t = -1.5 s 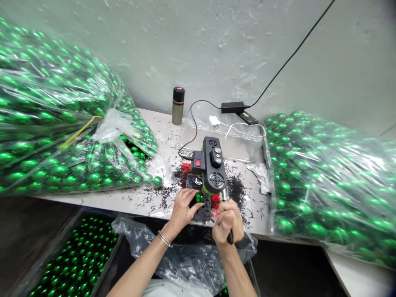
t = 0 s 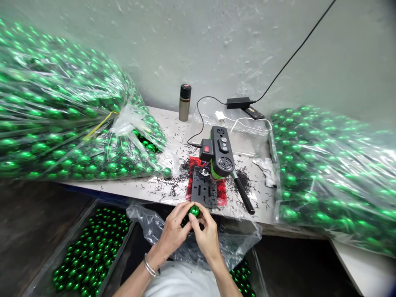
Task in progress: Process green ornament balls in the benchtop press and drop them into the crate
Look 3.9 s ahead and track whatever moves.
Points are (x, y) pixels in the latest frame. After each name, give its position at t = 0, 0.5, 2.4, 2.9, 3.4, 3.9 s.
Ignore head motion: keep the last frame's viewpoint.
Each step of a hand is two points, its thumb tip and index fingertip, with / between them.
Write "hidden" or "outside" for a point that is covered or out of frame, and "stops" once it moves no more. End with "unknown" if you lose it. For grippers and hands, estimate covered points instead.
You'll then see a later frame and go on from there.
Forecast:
shiny green ornament ball: (194, 212) (193, 210) (177, 176) (183, 185) (187, 184) (190, 185)
left hand: (191, 216)/(195, 203) (189, 215)/(193, 202) (174, 175)/(180, 167) (181, 183)/(184, 173) (187, 184)/(186, 174) (190, 185)/(191, 178)

